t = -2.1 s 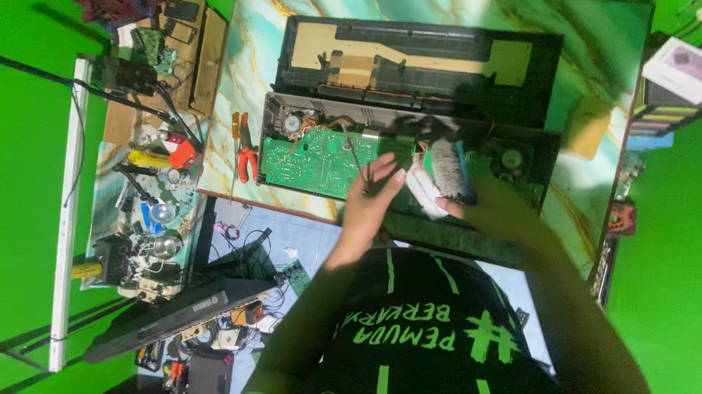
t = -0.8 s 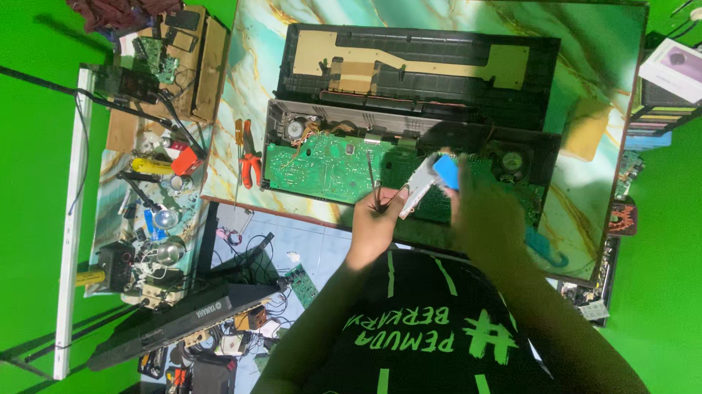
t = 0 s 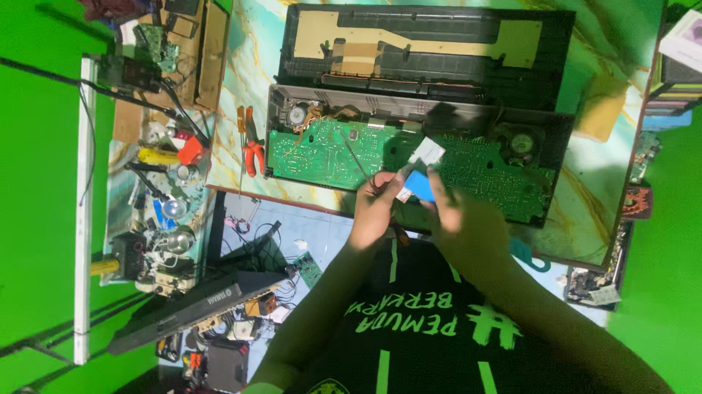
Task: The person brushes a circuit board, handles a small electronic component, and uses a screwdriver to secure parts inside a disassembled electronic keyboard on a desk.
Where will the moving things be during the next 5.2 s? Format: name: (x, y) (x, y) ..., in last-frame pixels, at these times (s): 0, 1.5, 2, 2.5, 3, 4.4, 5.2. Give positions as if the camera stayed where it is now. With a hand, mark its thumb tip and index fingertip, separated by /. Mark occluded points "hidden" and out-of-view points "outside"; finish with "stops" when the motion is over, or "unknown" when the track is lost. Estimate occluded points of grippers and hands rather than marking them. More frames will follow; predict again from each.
blue-handled cleaning brush: (423, 189) (471, 156) (456, 182) (439, 175) (413, 189) (454, 178) (505, 156)
small white circuit board: (420, 166) (412, 178) (424, 171) (407, 174) (403, 162) (435, 180) (469, 180)
long orange and black screwdriver: (374, 188) (361, 186) (381, 200) (370, 188) (366, 185) (412, 197) (441, 180)
left hand: (397, 179)/(404, 185) (387, 182)/(389, 187) (407, 182)/(410, 186) (400, 170)/(404, 172) (396, 168)/(399, 166) (413, 163)/(424, 202) (445, 165)/(463, 207)
right hand: (440, 194)/(447, 157) (467, 203)/(479, 199) (430, 185)/(431, 193) (446, 211)/(457, 197) (439, 240)/(446, 235) (459, 197)/(468, 159) (495, 192)/(509, 164)

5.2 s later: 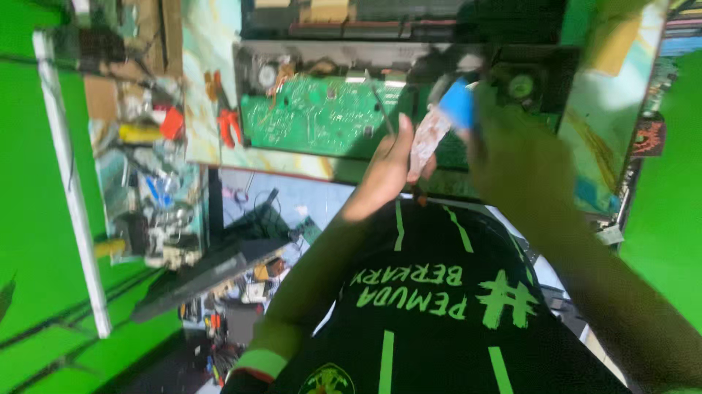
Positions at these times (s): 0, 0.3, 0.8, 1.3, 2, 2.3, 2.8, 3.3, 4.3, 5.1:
blue-handled cleaning brush: (461, 109) (431, 147) (442, 138) (474, 127) (458, 109) (440, 130) (442, 143) (428, 152) (321, 165) (357, 159)
small white circuit board: (428, 140) (429, 133) (416, 159) (429, 141) (428, 141) (409, 128) (408, 127) (401, 134) (307, 137) (282, 148)
long orange and black screwdriver: (397, 142) (395, 152) (384, 151) (396, 156) (379, 151) (366, 152) (365, 154) (374, 161) (271, 161) (256, 169)
left hand: (399, 126)/(424, 170) (395, 127)/(427, 166) (390, 130)/(424, 162) (401, 140)/(445, 159) (408, 139)/(422, 143) (388, 131)/(406, 139) (387, 131)/(402, 144) (390, 133)/(405, 140) (280, 139)/(298, 148) (262, 148)/(275, 157)
right hand: (451, 152)/(466, 118) (452, 158)/(464, 120) (449, 146)/(461, 107) (447, 147)/(445, 156) (452, 146)/(469, 131) (450, 161)/(460, 134) (450, 165)/(460, 126) (445, 167)/(450, 142) (354, 189)/(357, 171) (372, 172)/(369, 159)

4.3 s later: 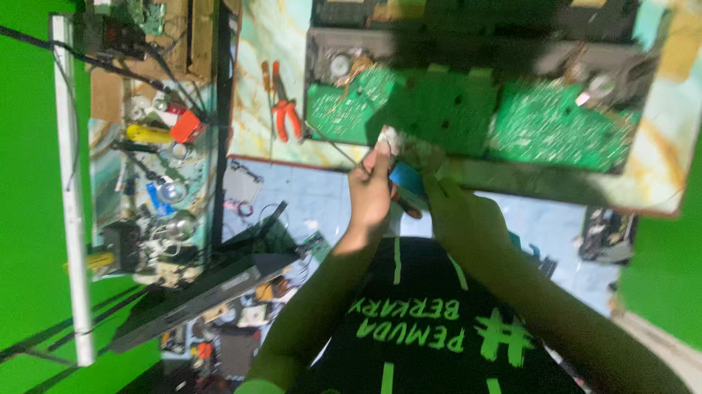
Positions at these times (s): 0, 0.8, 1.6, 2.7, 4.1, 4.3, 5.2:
blue-handled cleaning brush: (410, 180) (434, 176) hidden hidden hidden hidden hidden
small white circuit board: (410, 149) (358, 161) (382, 161) (340, 167) (165, 145) (175, 143) (159, 100)
long orange and black screwdriver: (367, 172) (328, 182) (344, 175) (253, 215) (93, 154) (98, 137) (90, 79)
left hand: (382, 149)/(397, 160) (338, 160)/(348, 170) (364, 159)/(372, 163) (260, 189)/(272, 196) (116, 143)/(131, 139) (130, 129)/(142, 126) (116, 69)/(137, 63)
right hand: (448, 207)/(450, 188) (449, 191)/(447, 177) (435, 180)/(435, 153) (366, 173)/(366, 176) (187, 155)/(197, 155) (191, 151)/(203, 160) (180, 132)/(190, 112)

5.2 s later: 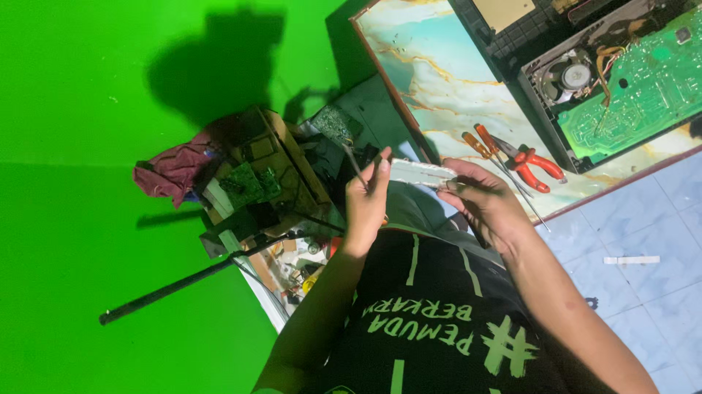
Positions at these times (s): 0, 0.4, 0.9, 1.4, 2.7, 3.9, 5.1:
small white circuit board: (420, 174) (425, 85) outside outside outside outside outside
long orange and black screwdriver: (365, 186) (358, 80) outside outside outside outside outside
left hand: (386, 166)/(389, 155) (397, 67)/(398, 66) outside outside outside outside outside
right hand: (455, 190)/(448, 171) (454, 95)/(455, 80) outside outside outside outside outside

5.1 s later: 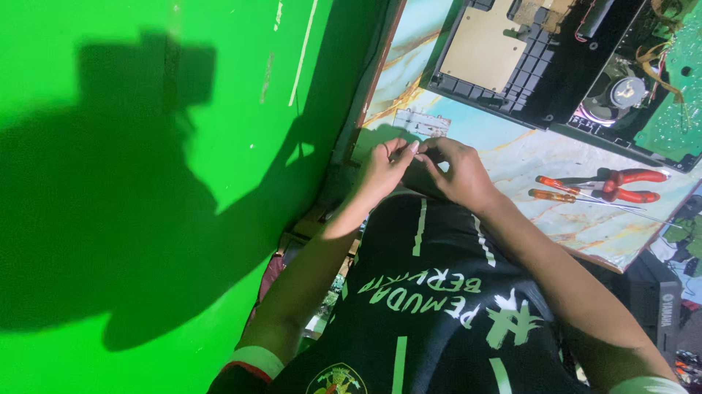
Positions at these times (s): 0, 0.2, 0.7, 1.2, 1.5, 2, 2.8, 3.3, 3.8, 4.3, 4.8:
long orange and black screwdriver: (386, 159) (390, 163) (387, 160) (405, 161) (418, 183) (433, 256) (590, 306) outside outside hidden hidden
left hand: (413, 149)/(418, 154) (415, 143)/(418, 156) (404, 146)/(410, 158) (398, 150)/(419, 154) (416, 176)/(424, 171) (377, 223)/(378, 209) (425, 254)/(430, 242) (628, 242)/(622, 259) outside outside outside
right hand: (425, 162)/(424, 148) (425, 167)/(425, 152) (450, 136)/(453, 125) (429, 201)/(428, 193) (430, 237)/(427, 232) (479, 291)/(477, 283) (549, 281)/(526, 277) outside outside outside outside

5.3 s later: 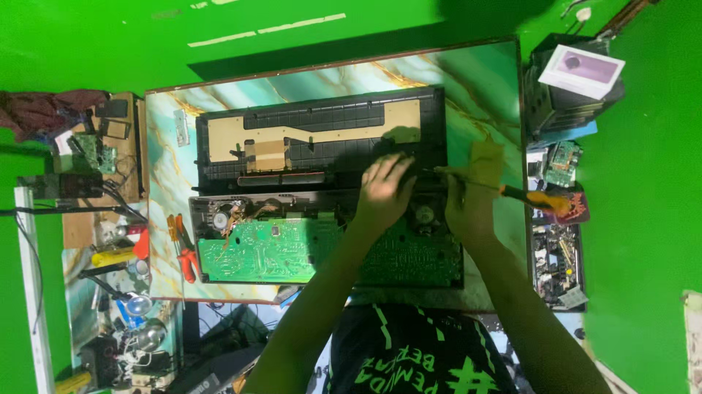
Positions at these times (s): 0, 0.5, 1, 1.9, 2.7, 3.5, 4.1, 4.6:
long orange and black screwdriver: (494, 187) (468, 136) (469, 114) (462, 116) (444, 136) (449, 135) (428, 155) (433, 147)
left hand: (412, 180)/(409, 160) (418, 144)/(414, 124) (422, 127)/(416, 117) (416, 125)/(413, 123) (424, 136)/(414, 89) (437, 146)/(441, 120) (423, 161)/(422, 139) (426, 154)/(430, 128)
right hand: (448, 179)/(444, 172) (434, 132)/(435, 128) (437, 115)/(437, 113) (433, 117)/(433, 117) (428, 140)/(432, 137) (449, 131)/(440, 129) (427, 143)/(423, 137) (423, 147)/(421, 138)

